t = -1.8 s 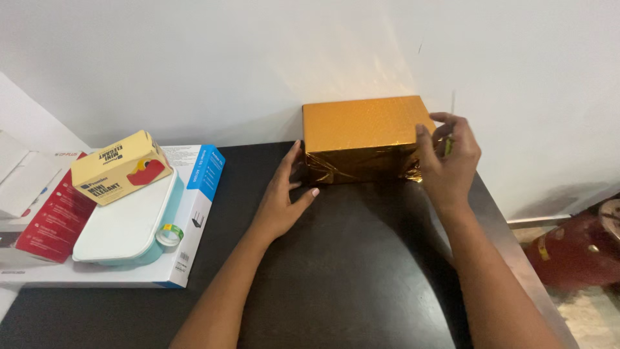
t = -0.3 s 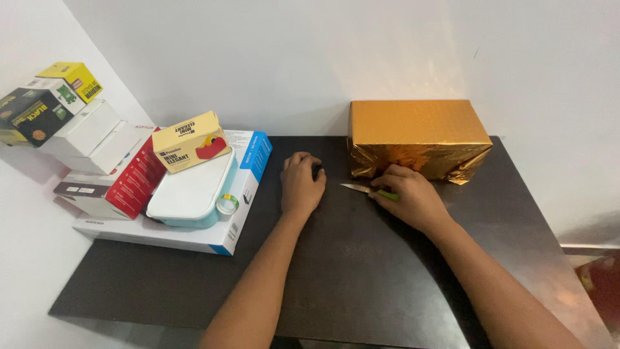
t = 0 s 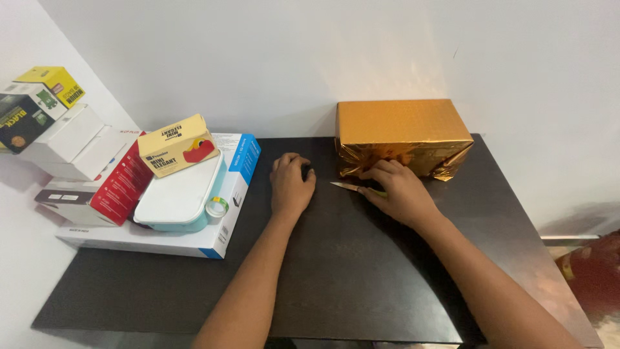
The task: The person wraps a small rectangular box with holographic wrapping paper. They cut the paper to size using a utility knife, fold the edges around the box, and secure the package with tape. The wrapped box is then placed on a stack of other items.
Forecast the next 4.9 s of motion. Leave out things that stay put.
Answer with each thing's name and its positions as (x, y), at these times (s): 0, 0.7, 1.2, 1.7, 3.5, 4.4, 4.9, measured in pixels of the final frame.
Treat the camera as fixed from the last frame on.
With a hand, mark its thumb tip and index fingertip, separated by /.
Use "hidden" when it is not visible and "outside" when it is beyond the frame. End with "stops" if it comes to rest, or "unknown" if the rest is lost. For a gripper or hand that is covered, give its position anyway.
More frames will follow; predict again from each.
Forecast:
red and silver holographic wrapping sheet: hidden hidden hidden hidden hidden (409, 252) (373, 219)
purple foil wrapping sheet: hidden (375, 347) (375, 347) hidden hidden (538, 287) (475, 249)
left hand: (312, 172)/(307, 163) (317, 176)/(309, 154) (317, 180)/(312, 160) (316, 185)/(312, 164) outside/(442, 339) (336, 170)/(343, 160) (289, 144)/(288, 138)
right hand: (363, 191)/(365, 176) (357, 189)/(363, 183) (359, 191)/(365, 186) (358, 191)/(363, 185) (353, 194)/(358, 188) (400, 170)/(400, 156) (459, 179)/(442, 177)

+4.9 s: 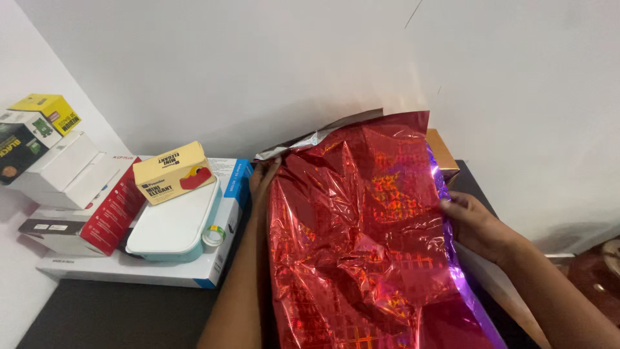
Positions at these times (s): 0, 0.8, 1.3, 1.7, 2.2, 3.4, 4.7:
red and silver holographic wrapping sheet: (358, 238) (386, 247) (383, 251) (382, 254) (380, 257) (381, 268) (389, 308)
purple foil wrapping sheet: (455, 267) (484, 269) (481, 279) (479, 272) (482, 276) (456, 219) (375, 118)
left hand: (276, 162)/(276, 157) (317, 172)/(310, 138) (317, 172)/(301, 135) (312, 173)/(295, 133) (330, 176)/(338, 147) (337, 202)/(338, 188) (353, 211)/(348, 182)
right hand: (439, 200)/(424, 197) (418, 193)/(423, 188) (409, 209)/(419, 198) (411, 218)/(421, 203) (405, 220)/(407, 202) (444, 165)/(435, 164) (439, 17)/(431, 13)

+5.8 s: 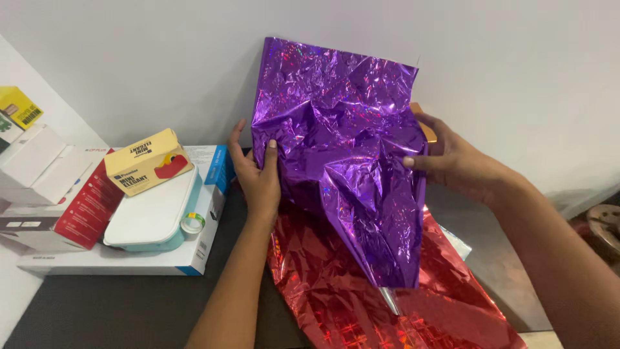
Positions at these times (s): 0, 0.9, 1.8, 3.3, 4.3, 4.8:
purple foil wrapping sheet: (344, 155) (360, 181) (359, 152) (352, 203) (329, 164) (286, 194)
left hand: (274, 142)/(244, 120) (271, 135)/(266, 105) (256, 192)/(241, 190) (345, 229)/(343, 197) (311, 158)/(319, 142) (253, 190)/(260, 178)
right hand: (408, 159)/(414, 118) (424, 152)/(421, 102) (441, 167)/(452, 158) (387, 192)/(391, 177) (326, 205)/(329, 154) (351, 237)/(337, 184)

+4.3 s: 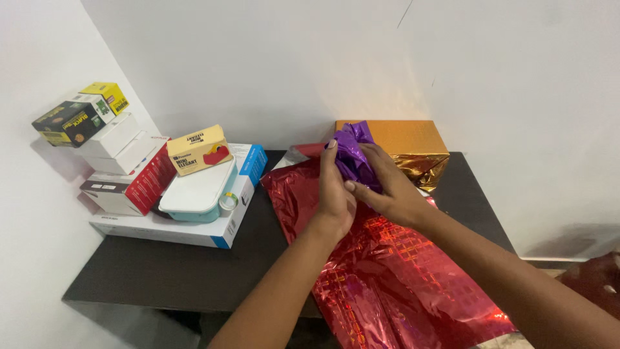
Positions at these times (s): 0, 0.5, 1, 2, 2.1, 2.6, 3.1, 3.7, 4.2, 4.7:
gold foil-wrapped box: (399, 150) (399, 150) (399, 150) (399, 150) (399, 150) (399, 150) (399, 150) (399, 150) (395, 151) (383, 145)
red and silver holographic wrapping sheet: (387, 262) (387, 262) (387, 262) (387, 262) (387, 262) (383, 237) (374, 223) (377, 227) (378, 220) (381, 230)
purple foil wrapping sheet: (355, 155) (315, 182) hidden hidden hidden hidden hidden hidden hidden hidden
left hand: (339, 149)/(347, 138) (288, 175)/(293, 167) unknown
right hand: (350, 188)/(354, 147) (369, 224)/(360, 177) (377, 224)/(365, 193) (379, 222)/(366, 192) (380, 221)/(367, 191) (399, 213)/(388, 181) (395, 202)/(392, 186) (411, 185)/(425, 184) (446, 129)/(430, 146) (431, 131)/(420, 145)

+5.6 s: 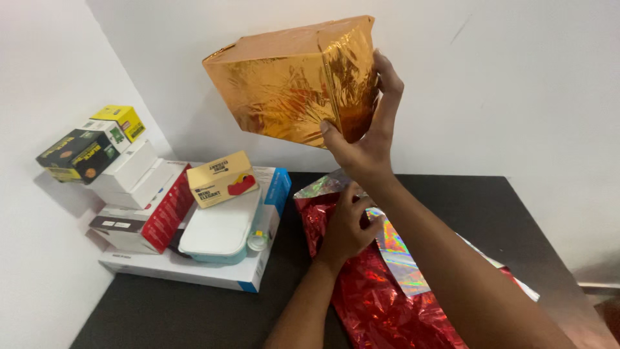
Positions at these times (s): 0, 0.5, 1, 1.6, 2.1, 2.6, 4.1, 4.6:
gold foil-wrapped box: (294, 82) (227, 98) (200, 107) (196, 87) (219, 101) (235, 111) (244, 148) (244, 148)
red and silver holographic wrapping sheet: (387, 276) (373, 255) (362, 256) (375, 256) (382, 268) (382, 268) (411, 287) (435, 299)
yellow tape dispenser box: (222, 178) (222, 178) (222, 178) (222, 178) (222, 178) (228, 179) (216, 193) (216, 193)
left hand: (382, 220)/(379, 201) (379, 217)/(374, 194) (373, 214)/(368, 196) (375, 205)/(370, 178) (255, 164)/(224, 153) (221, 195)/(215, 163) (302, 214)/(322, 191) (394, 219)/(395, 220)
right hand: (328, 123)/(376, 60) (276, 129)/(299, 81) (247, 140)/(264, 85) (249, 128)/(247, 45) (278, 139)/(274, 58) (282, 153)/(293, 84) (416, 234)/(418, 217) (451, 236)/(432, 218)

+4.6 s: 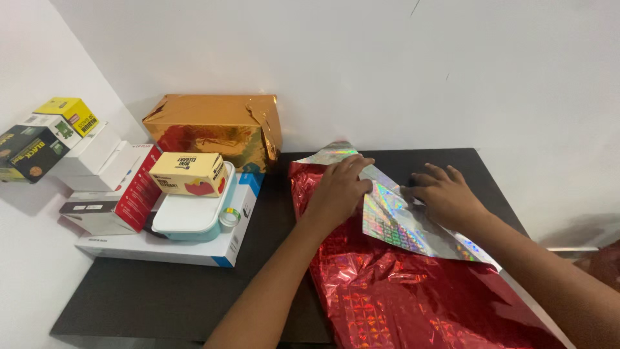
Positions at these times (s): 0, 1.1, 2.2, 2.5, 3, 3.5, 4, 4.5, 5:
green-handled knife: hidden hidden (402, 187) (402, 187) (381, 181) (406, 156) (404, 173) (413, 196) (412, 198)
red and silver holographic wrapping sheet: (402, 262) (368, 252) (388, 262) (376, 267) (371, 260) (372, 269) stops
left hand: (362, 191)/(364, 192) (282, 190)/(277, 186) (397, 186)/(396, 182) (363, 203)/(357, 196) (334, 230)/(346, 207) (350, 249)/(378, 206) (367, 242)/(382, 185) (374, 239)/(373, 181) (373, 239)/(372, 184)
right hand: (418, 204)/(401, 189) (394, 211)/(413, 197) (379, 238)/(363, 214) (389, 217)/(382, 201) (390, 188)/(394, 180) (417, 168)/(411, 159) (401, 187)/(414, 188) (409, 221)/(424, 211) (412, 222)/(422, 213)

